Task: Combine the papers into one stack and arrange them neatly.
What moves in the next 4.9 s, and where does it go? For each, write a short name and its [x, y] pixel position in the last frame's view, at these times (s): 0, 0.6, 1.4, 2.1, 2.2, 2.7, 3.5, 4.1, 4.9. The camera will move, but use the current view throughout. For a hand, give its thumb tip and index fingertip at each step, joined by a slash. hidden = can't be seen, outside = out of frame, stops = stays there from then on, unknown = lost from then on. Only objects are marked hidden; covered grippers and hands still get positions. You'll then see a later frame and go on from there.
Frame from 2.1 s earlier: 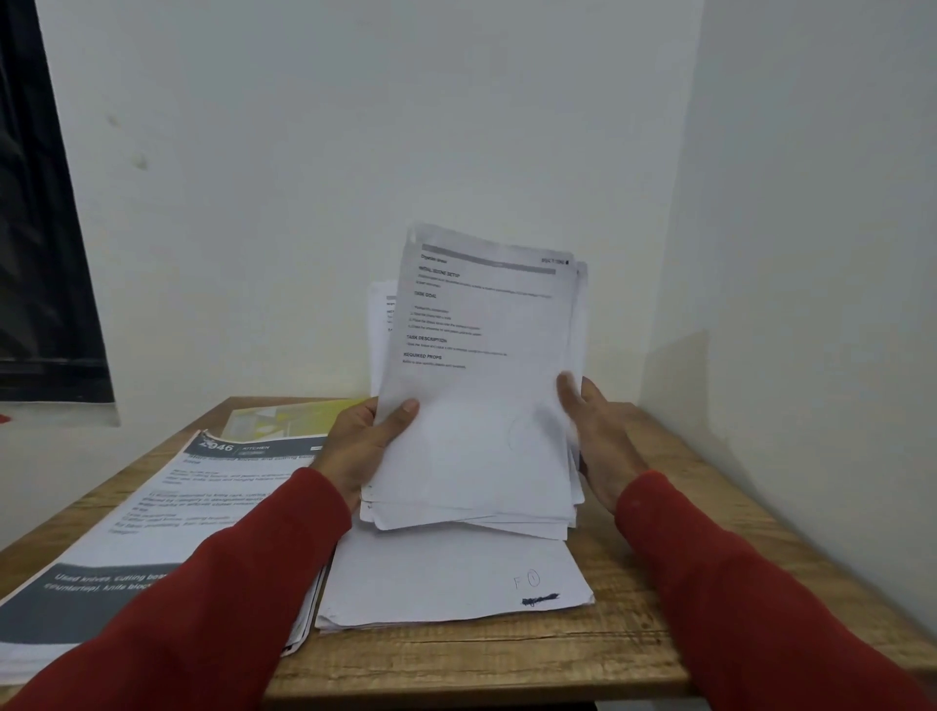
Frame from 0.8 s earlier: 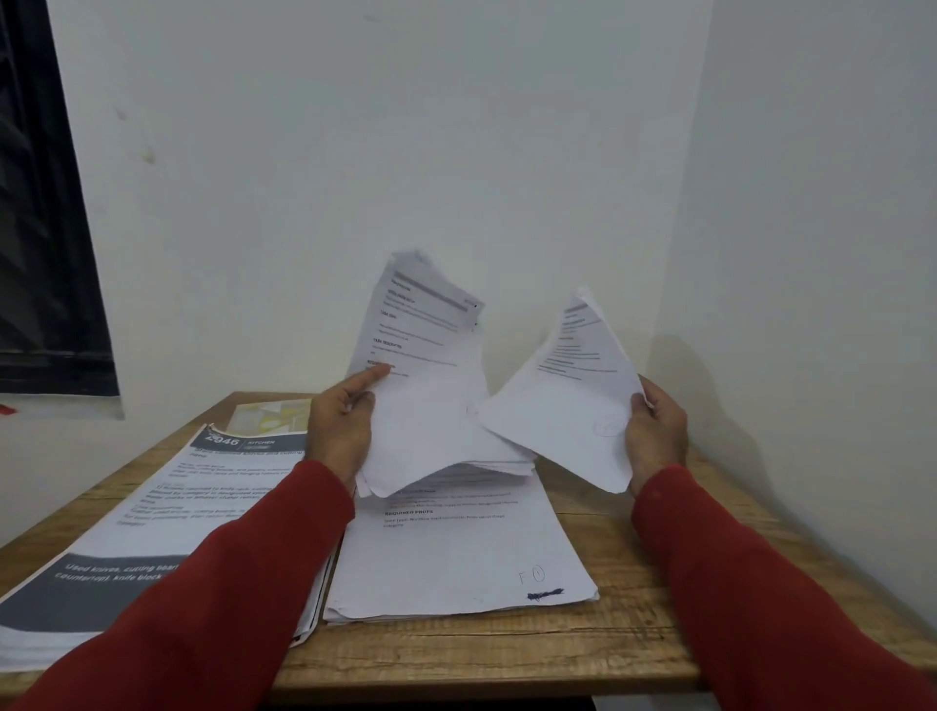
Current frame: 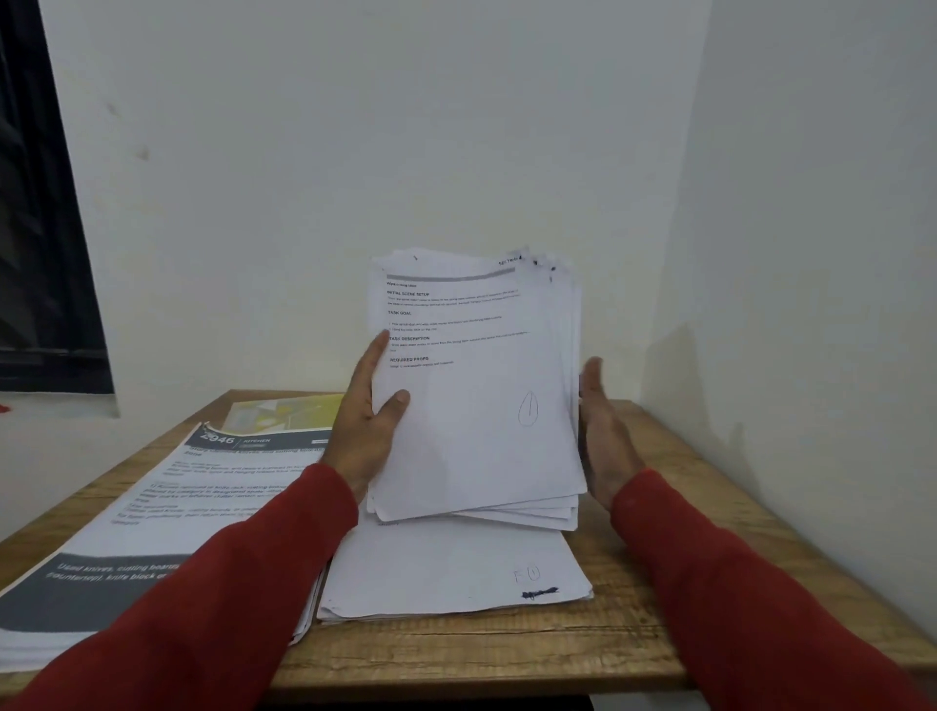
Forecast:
white paper stack with light gray header stripe: [473, 384] [460, 242] [409, 368] [401, 341] [412, 449] [498, 487] [474, 510] [662, 568] [725, 535]
left hand: [405, 396]/[386, 335] [404, 336]/[381, 317] [382, 359]/[368, 343] [392, 399]/[360, 367] [363, 407]/[346, 380] [358, 430]/[359, 410] [361, 457]/[352, 437] [417, 425]/[410, 395] [479, 483]/[488, 485]
right hand: [568, 370]/[536, 376] [536, 341]/[546, 305] [547, 347]/[603, 309] [545, 441]/[550, 404] [581, 437]/[588, 399] [630, 417]/[635, 392] [592, 462]/[604, 426] [692, 449]/[700, 427] [775, 509]/[798, 492]

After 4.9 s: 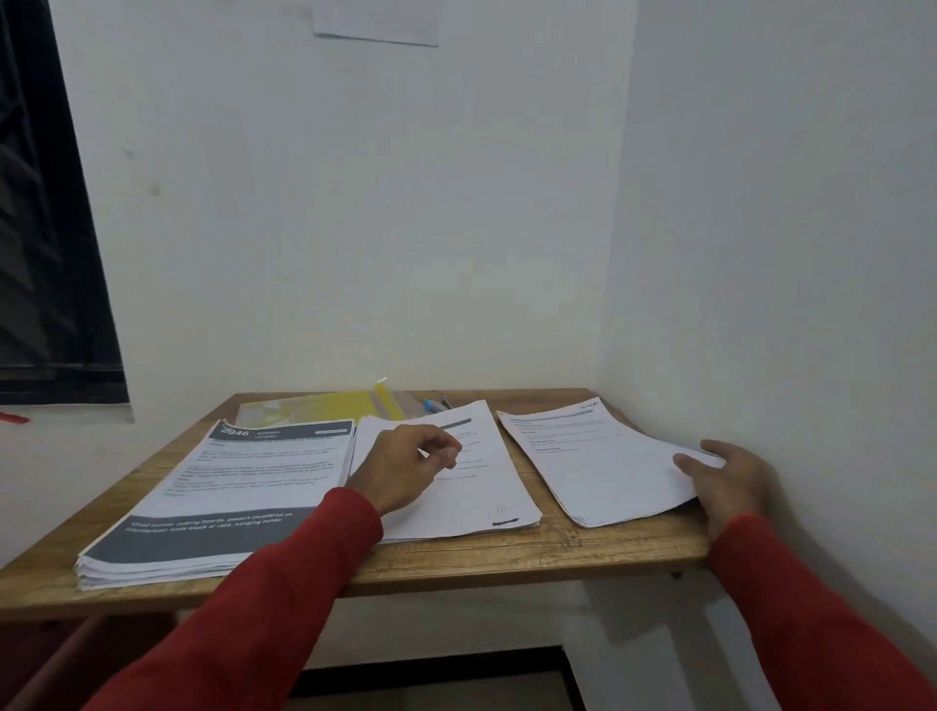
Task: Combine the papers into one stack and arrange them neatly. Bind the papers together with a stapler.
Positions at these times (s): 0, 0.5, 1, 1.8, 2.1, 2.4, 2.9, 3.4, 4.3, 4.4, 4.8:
white paper stack with light gray header stripe: [603, 457] [561, 454] stops
paper stack with dark gray bands marked 2946: [246, 491] [246, 491] [257, 488] [216, 414] [316, 297] [398, 361] [410, 353] [402, 360] [397, 355] [406, 350] [407, 341]
left hand: [451, 448]/[458, 450] [379, 447]/[387, 452] [219, 463]/[191, 457] [175, 414]/[173, 391] [286, 334]/[274, 315] [363, 365]/[345, 353] [374, 259]/[344, 207] [369, 272]/[357, 239] [344, 262]/[351, 224] [340, 255]/[343, 214] [341, 232]/[330, 202]
right hand: [678, 460]/[697, 447] [592, 423]/[588, 400] [357, 444]/[358, 438] [315, 422]/[343, 399] [400, 329]/[404, 300] [459, 353]/[465, 327] [495, 266]/[500, 226] [488, 269]/[478, 242] [474, 281]/[496, 234] [473, 287]/[488, 257] [478, 304]/[478, 281]

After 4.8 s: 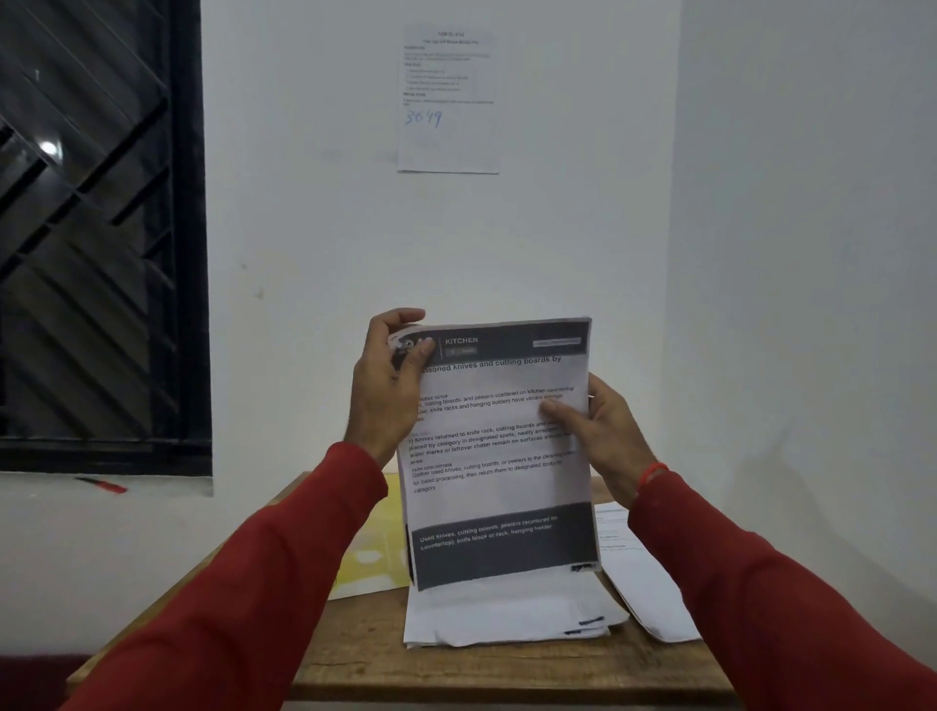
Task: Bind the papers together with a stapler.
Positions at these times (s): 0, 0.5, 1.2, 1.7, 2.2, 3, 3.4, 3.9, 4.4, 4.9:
paper stack with dark gray bands marked 2946: [498, 452] [510, 486] [505, 543] [492, 539] [513, 421] [516, 462] [514, 447] [512, 462] stops
left hand: [428, 343]/[420, 319] [424, 361]/[429, 367] [430, 458]/[435, 446] [430, 456]/[426, 454] [468, 415]/[452, 398] [478, 445]/[473, 435] [464, 395]/[457, 374] [474, 384]/[449, 341] [472, 375]/[445, 348] [457, 361]/[442, 352]
right hand: [545, 403]/[544, 381] [551, 428]/[551, 404] [530, 491]/[535, 472] [516, 501]/[519, 481] [552, 408]/[565, 380] [556, 438]/[556, 418] [555, 433]/[555, 416] [560, 439]/[559, 419] [556, 432]/[557, 414] [558, 422]/[551, 413]

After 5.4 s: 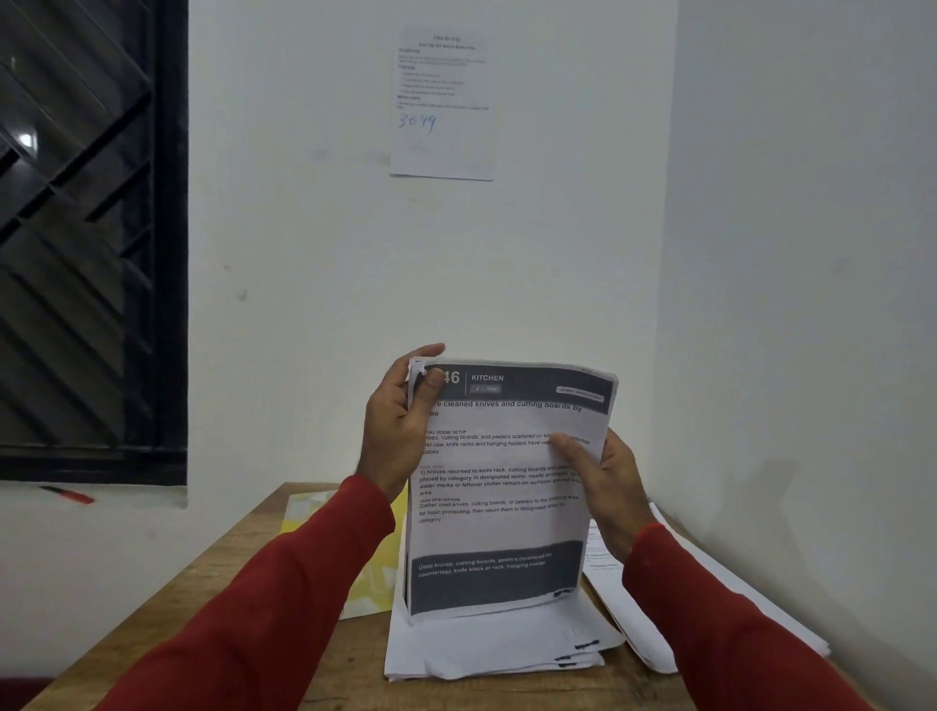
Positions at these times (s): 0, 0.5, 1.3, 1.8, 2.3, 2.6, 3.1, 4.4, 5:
paper stack with dark gray bands marked 2946: [501, 484] [499, 521] [484, 598] [489, 606] [497, 606] [486, 610] [494, 599] [495, 609] [495, 613]
small blue and silver stapler: hidden hidden [479, 501] [479, 501] [479, 501] [480, 504] [470, 451] [496, 477] [488, 480]
left hand: [437, 372]/[443, 355] [430, 401]/[440, 391] [421, 499]/[427, 498] [429, 507]/[428, 507] [431, 519]/[422, 525] [432, 519]/[424, 523] [438, 503]/[431, 513] [449, 509]/[445, 513] [450, 509]/[446, 512]
right hand: [559, 434]/[553, 424] [535, 465]/[528, 453] [509, 525]/[508, 508] [519, 529]/[518, 517] [507, 484]/[514, 490] [473, 512]/[499, 506] [471, 456]/[473, 454] [503, 460]/[507, 468] [493, 484]/[507, 463]

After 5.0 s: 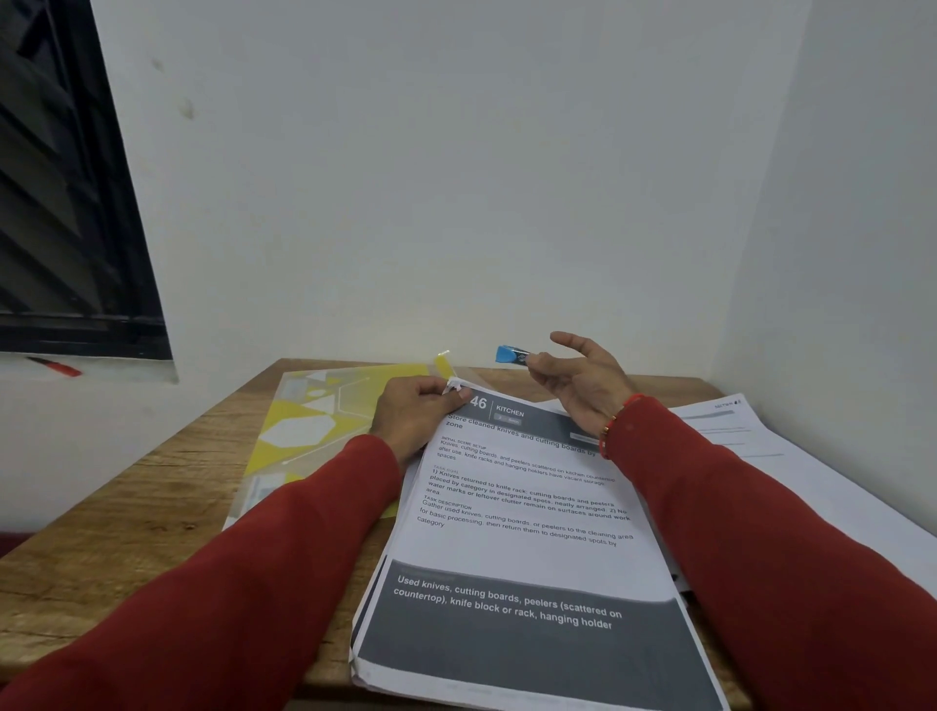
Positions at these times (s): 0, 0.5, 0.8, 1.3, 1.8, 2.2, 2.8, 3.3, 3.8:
paper stack with dark gray bands marked 2946: [527, 516] [529, 520] [527, 516] [520, 518] [518, 519] [516, 520] [511, 515] [514, 515] [489, 494]
small blue and silver stapler: [524, 359] [526, 354] [519, 365] [506, 374] [503, 380] [502, 382] [506, 374] [517, 370] [570, 351]
left hand: [472, 395]/[468, 398] [474, 397]/[469, 400] [475, 392]/[470, 393] [478, 389]/[459, 384] [476, 390]/[459, 386] [477, 390]/[460, 385] [492, 406]/[485, 402] [481, 384]/[485, 389] [420, 358]/[430, 382]
right hand: [530, 364]/[548, 338] [536, 346]/[563, 333] [510, 357]/[524, 341] [497, 370]/[511, 356] [492, 375]/[508, 358] [492, 376]/[508, 359] [491, 374]/[507, 359] [516, 359]/[535, 345] [573, 334]/[595, 345]

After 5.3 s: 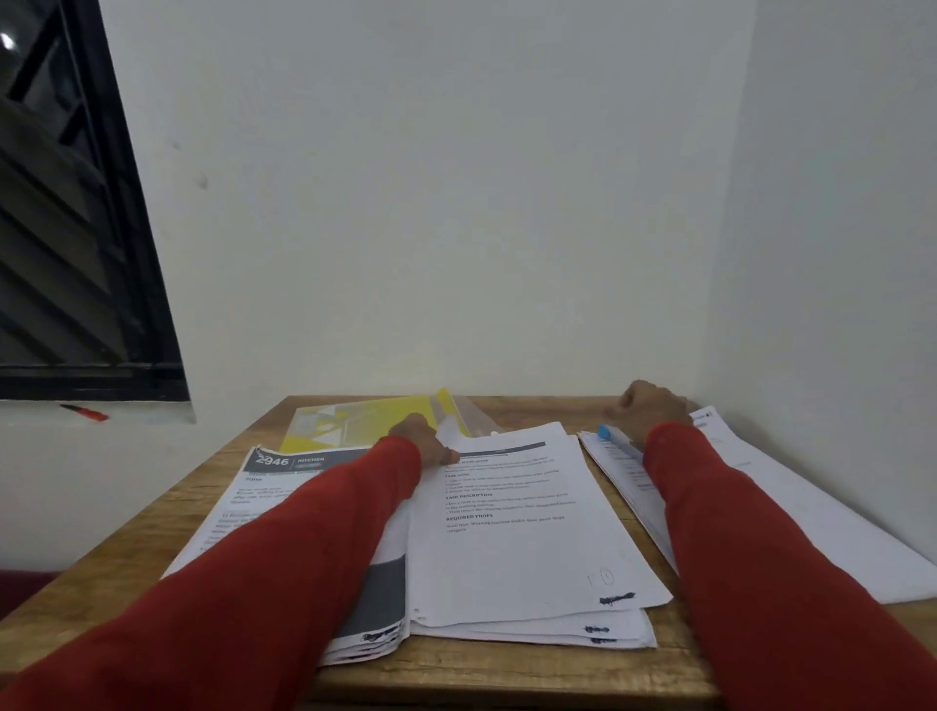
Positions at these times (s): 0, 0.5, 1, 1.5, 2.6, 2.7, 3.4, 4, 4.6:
white paper stack with thin dark header and corner scribble: [520, 525] [521, 484] [547, 342] [537, 439] [508, 470] [512, 438] [539, 402] [534, 404] [545, 445]
left hand: [460, 458]/[428, 450] [468, 384]/[452, 384] [473, 267]/[452, 258] [464, 366]/[447, 347] [462, 400]/[438, 342] [454, 373]/[426, 323] [468, 285]/[412, 211] [415, 270]/[428, 233] [427, 253]/[429, 228]
right hand: [602, 406]/[621, 411] [556, 391]/[599, 363] [609, 305]/[616, 281] [579, 381]/[592, 367] [563, 418]/[571, 397] [573, 388]/[584, 364] [646, 274]/[691, 204] [647, 267]/[638, 234] [648, 258]/[635, 234]

